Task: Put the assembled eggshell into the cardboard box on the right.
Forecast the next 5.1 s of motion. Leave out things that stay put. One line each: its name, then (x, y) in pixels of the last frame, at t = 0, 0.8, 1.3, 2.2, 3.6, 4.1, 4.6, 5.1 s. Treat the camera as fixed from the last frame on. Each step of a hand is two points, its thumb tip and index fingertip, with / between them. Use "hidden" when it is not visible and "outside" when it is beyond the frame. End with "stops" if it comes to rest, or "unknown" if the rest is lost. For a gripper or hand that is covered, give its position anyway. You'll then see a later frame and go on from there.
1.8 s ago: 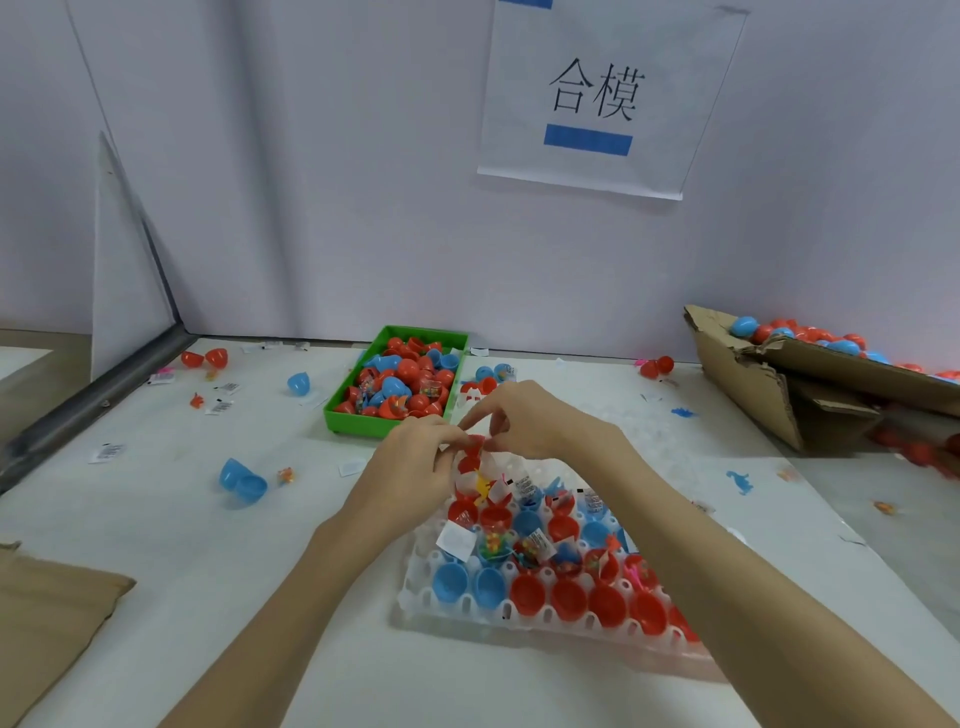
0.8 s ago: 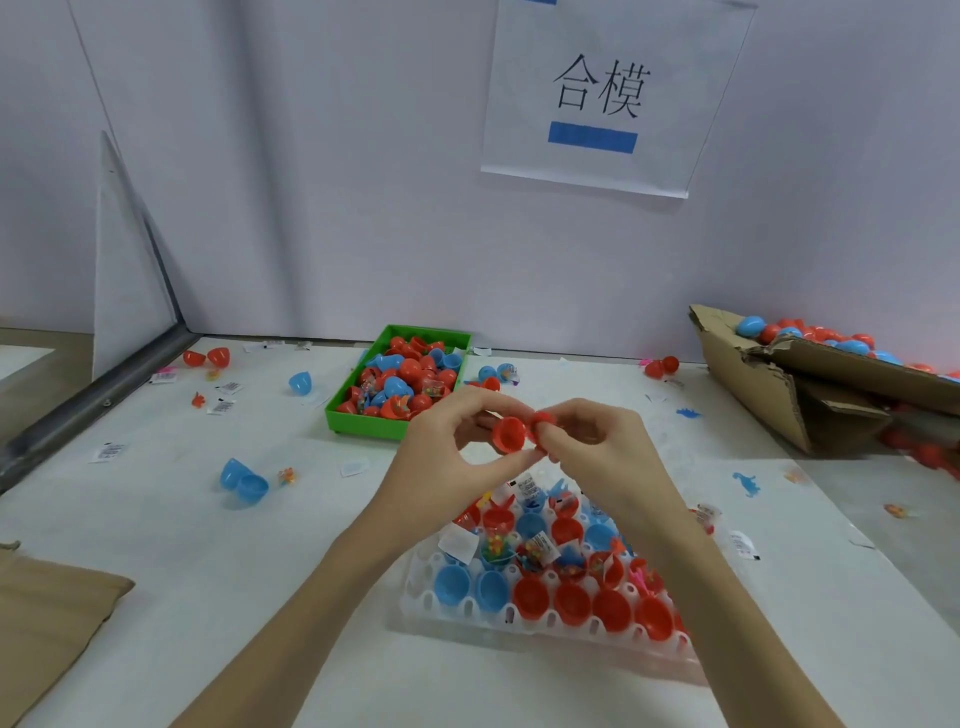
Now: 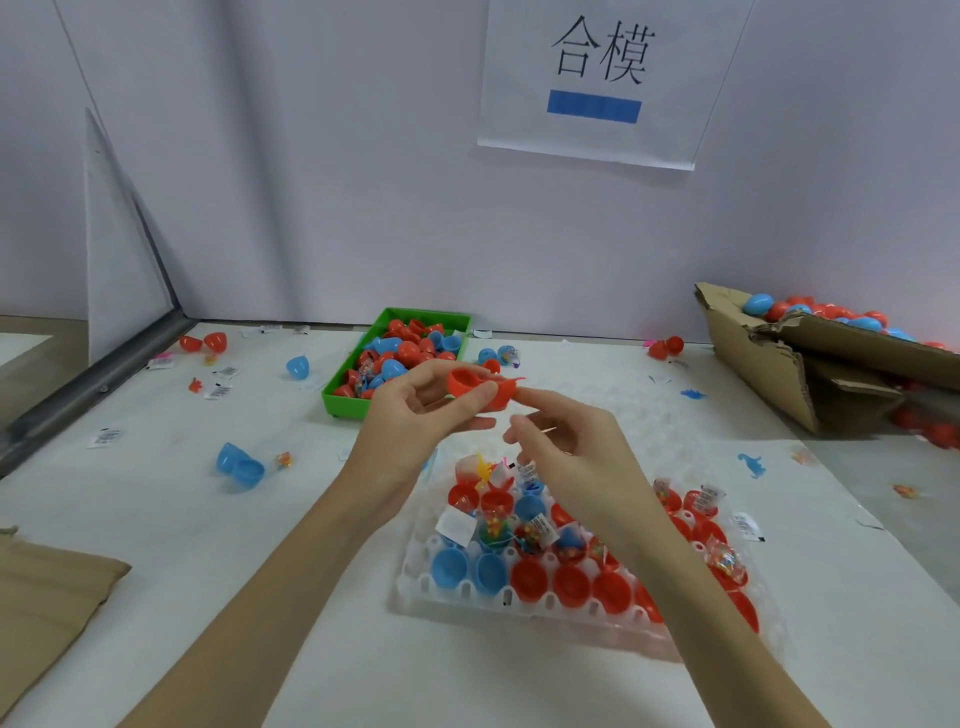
red plastic eggshell: (480, 386) (458, 377) (460, 379) (440, 377) (490, 412) (445, 396) (463, 407) (501, 419)
small white paper slip: (747, 527) (747, 527) (747, 527) (747, 527) (747, 527) (747, 527) (753, 532) (549, 387)
left hand: (489, 387)/(488, 369) (472, 373)/(466, 353) (472, 372)/(466, 351) (446, 365)/(451, 363) (524, 422)/(518, 396) (477, 396)/(470, 379) (494, 410)/(491, 393) (525, 436)/(517, 393)
right hand: (508, 413)/(498, 392) (437, 528)/(424, 493) (519, 420)/(495, 410) (539, 434)/(515, 431) (524, 409)/(519, 404) (737, 424)/(727, 412) (740, 520)/(739, 516) (560, 379)/(561, 376)

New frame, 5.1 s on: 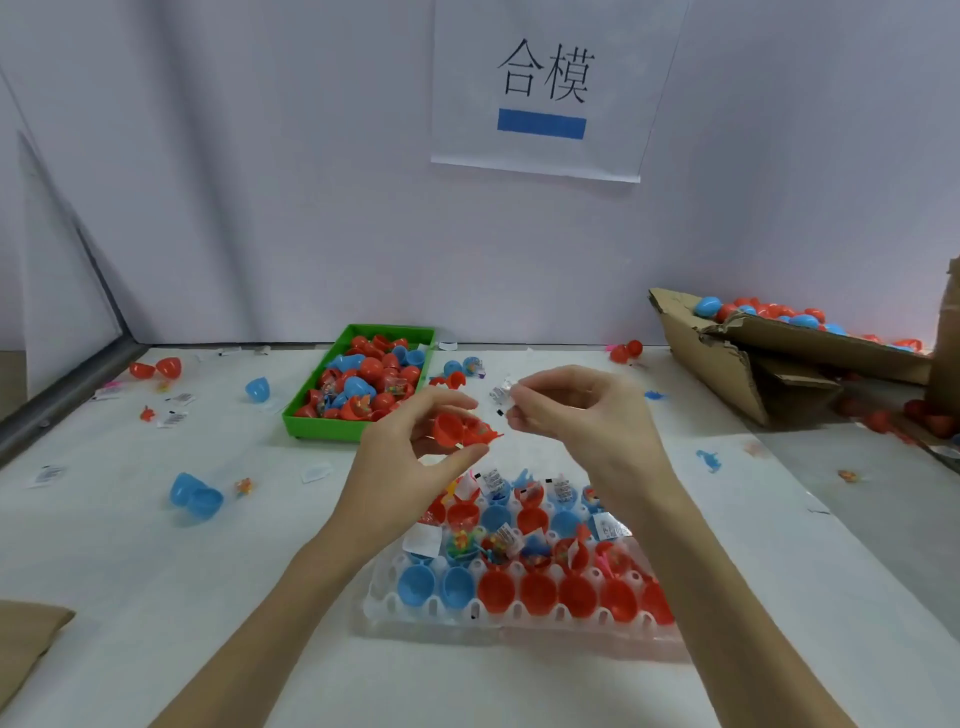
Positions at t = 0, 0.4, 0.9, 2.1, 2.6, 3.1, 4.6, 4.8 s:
red plastic eggshell: (462, 431) (475, 437) (483, 439) (467, 423) (470, 431) (492, 422) stops
small white paper slip: (502, 398) (492, 428) (517, 406) (485, 417) (488, 426) hidden hidden hidden
left hand: (486, 447)/(477, 405) (501, 453)/(484, 401) (513, 458)/(488, 403) (491, 435)/(472, 401) (498, 441)/(479, 412) (492, 442)/(482, 397) (500, 426)/(487, 385) (498, 432)/(483, 392)
right hand: (517, 389)/(518, 386) (496, 422)/(501, 415) (524, 401)/(533, 396) (496, 435)/(489, 421) (490, 435)/(492, 432) (504, 432)/(488, 415) (518, 403)/(505, 379) (511, 405)/(495, 384)

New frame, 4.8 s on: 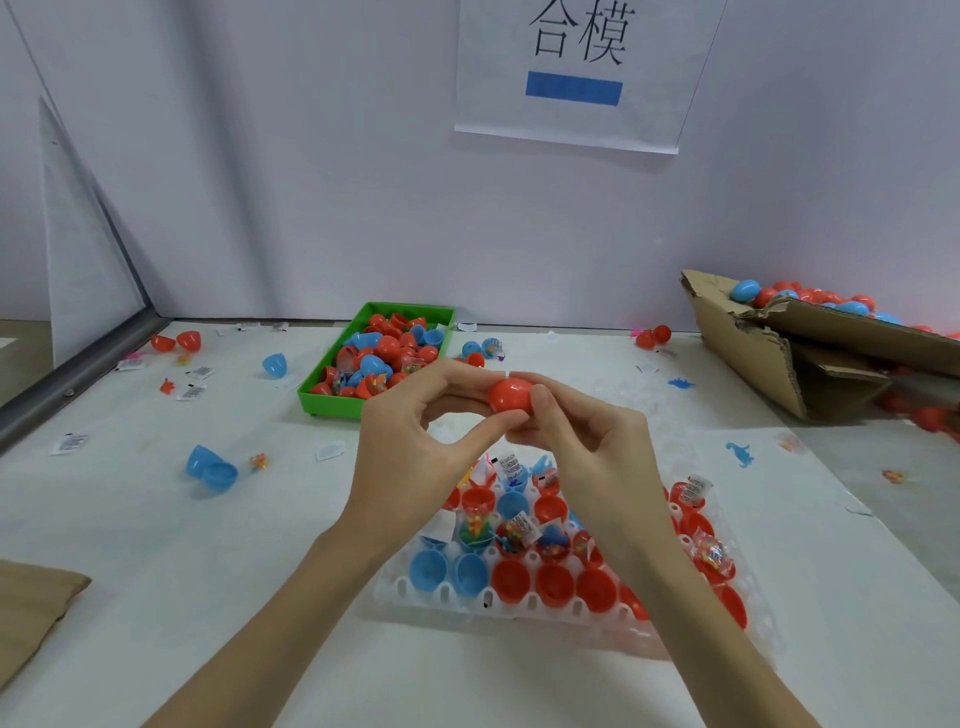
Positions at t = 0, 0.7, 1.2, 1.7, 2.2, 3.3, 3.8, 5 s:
red plastic eggshell: (511, 398) (534, 416) (531, 412) (520, 404) (519, 405) (525, 412) (508, 393) hidden
left hand: (518, 415)/(504, 372) (517, 437)/(521, 395) (516, 432)/(510, 383) (530, 423)/(520, 385) (521, 426)/(519, 375) (528, 432)/(516, 386) (499, 396)/(504, 358) (407, 354)/(442, 379)
right hand: (533, 388)/(517, 365) (509, 420)/(497, 411) (511, 411)/(499, 385) (530, 384)/(482, 396) (528, 388)/(486, 406) (507, 409)/(505, 392) (511, 405)/(509, 389) (671, 323)/(645, 329)

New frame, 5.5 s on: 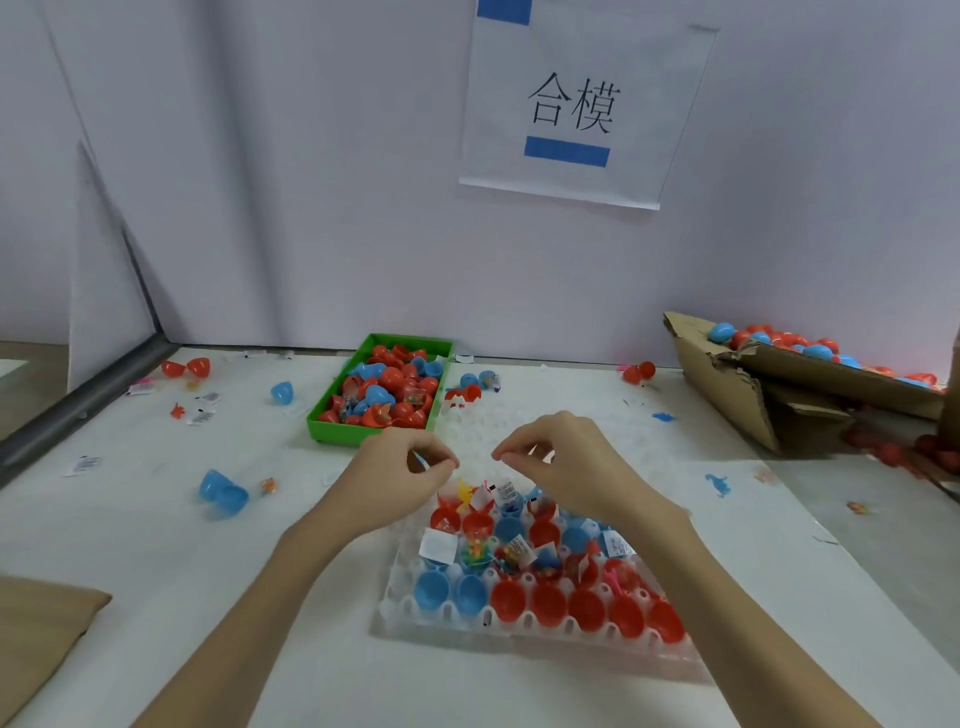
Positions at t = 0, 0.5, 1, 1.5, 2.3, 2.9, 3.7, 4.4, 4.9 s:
red plastic eggshell: (446, 512) (445, 512) (442, 465) (475, 437) (508, 422) (501, 424) (508, 419) (506, 412) (505, 421)
left hand: (451, 461)/(462, 465) (460, 486)/(461, 480) (440, 438)/(440, 434) (464, 413)/(460, 411) (485, 423)/(490, 411) (493, 429)/(493, 404) (496, 429)/(503, 398) (506, 432)/(504, 383) (498, 425)/(503, 378)
right hand: (508, 447)/(493, 450) (519, 456)/(502, 456) (493, 460)/(480, 437) (474, 456)/(482, 423) (513, 433)/(523, 382) (516, 439)/(510, 400) (509, 435)/(521, 400) (517, 426)/(519, 392) (527, 428)/(512, 417)

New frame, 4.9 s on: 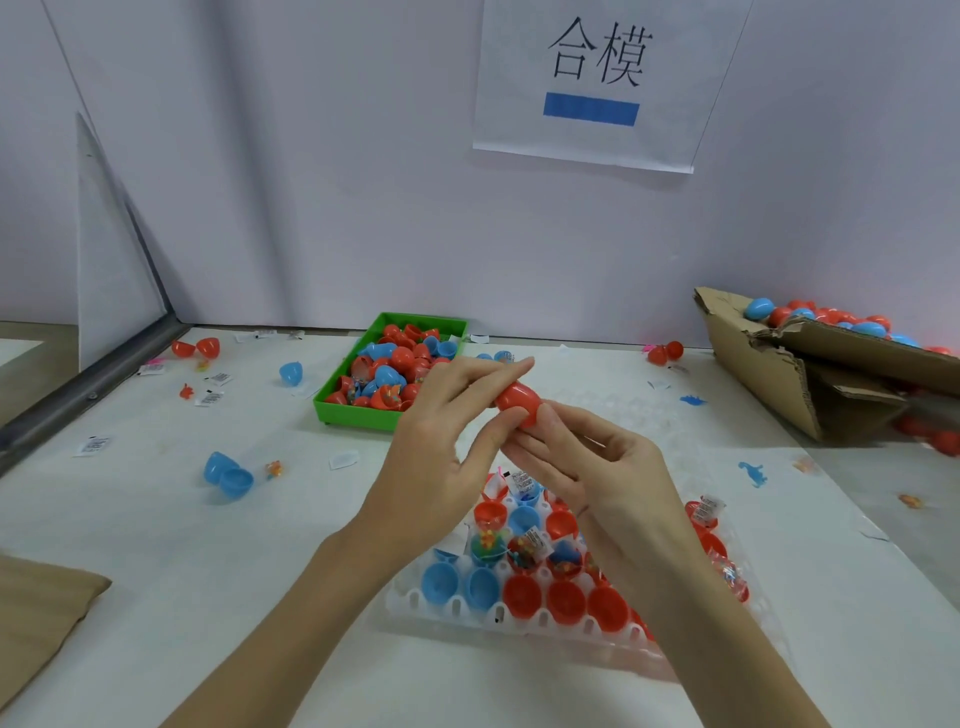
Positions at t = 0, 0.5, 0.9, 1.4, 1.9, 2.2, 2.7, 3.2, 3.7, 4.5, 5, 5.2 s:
red plastic eggshell: (519, 404) (515, 410) (518, 410) (525, 419) (534, 415) (533, 421) (524, 429) (542, 402) (591, 390) (663, 372) stops
left hand: (511, 407)/(517, 356) (530, 422)/(536, 379) (531, 414)/(537, 391) (505, 382)/(533, 371) (512, 400)/(538, 398) (520, 396)/(544, 402) (510, 402)/(543, 414) (485, 379)/(497, 384) (470, 486)/(473, 479) (465, 457)/(478, 456) (493, 477)/(488, 476) (487, 462)/(489, 466)
right hand: (543, 411)/(526, 399) (530, 405)/(481, 403) (545, 406)/(486, 411) (502, 442)/(534, 400) (518, 433)/(529, 369) (522, 441)/(528, 377) (506, 454)/(518, 381) (525, 420)/(537, 357) (734, 286)/(708, 289) (497, 473)/(482, 451) (490, 471)/(484, 464) (483, 465)/(485, 459)

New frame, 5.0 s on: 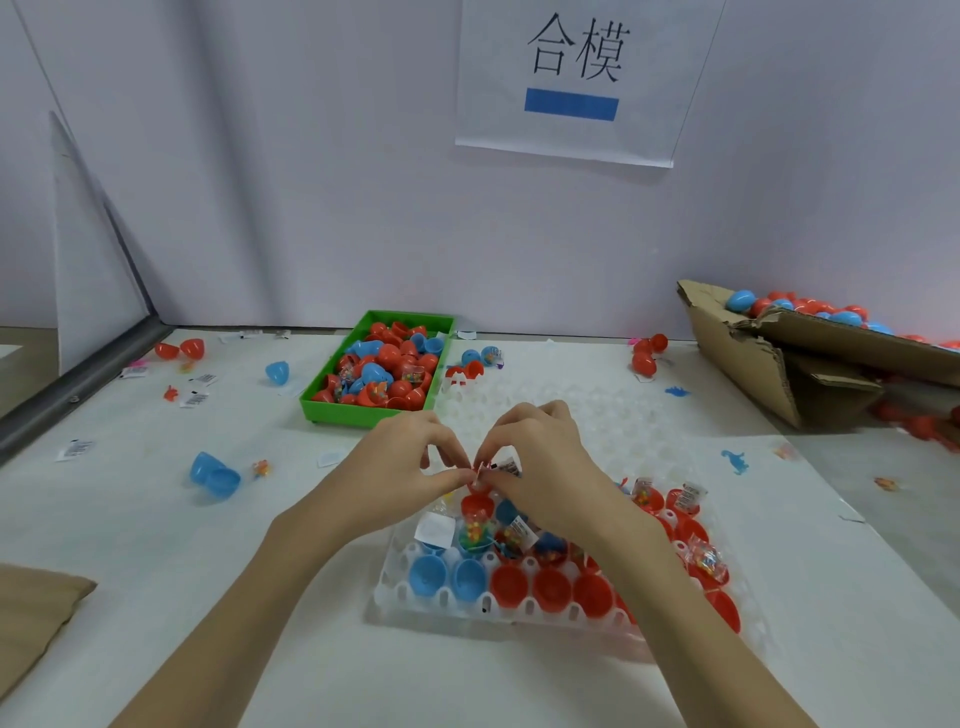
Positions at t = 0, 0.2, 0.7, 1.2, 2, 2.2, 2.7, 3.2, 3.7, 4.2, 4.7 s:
red plastic eggshell: (477, 497) (477, 491) (488, 433) (493, 400) (493, 392) (493, 388) (500, 390) (503, 392) (496, 391) stops
left hand: (479, 470)/(475, 470) (474, 456)/(475, 459) (502, 463)/(493, 409) (502, 407)/(499, 377) (503, 409)/(499, 371) (496, 401)/(489, 373) (489, 395)/(489, 393) (482, 400)/(483, 384) (497, 407)/(491, 389) (488, 394)/(486, 377) (503, 407)/(492, 355)
right hand: (476, 465)/(471, 458) (469, 459)/(472, 453) (500, 407)/(506, 409) (512, 400)/(522, 390) (516, 393)/(504, 372) (511, 388)/(508, 363) (508, 392)/(504, 368) (500, 399)/(499, 370) (510, 398)/(505, 367) (498, 402)/(498, 368) (511, 392)/(509, 358)

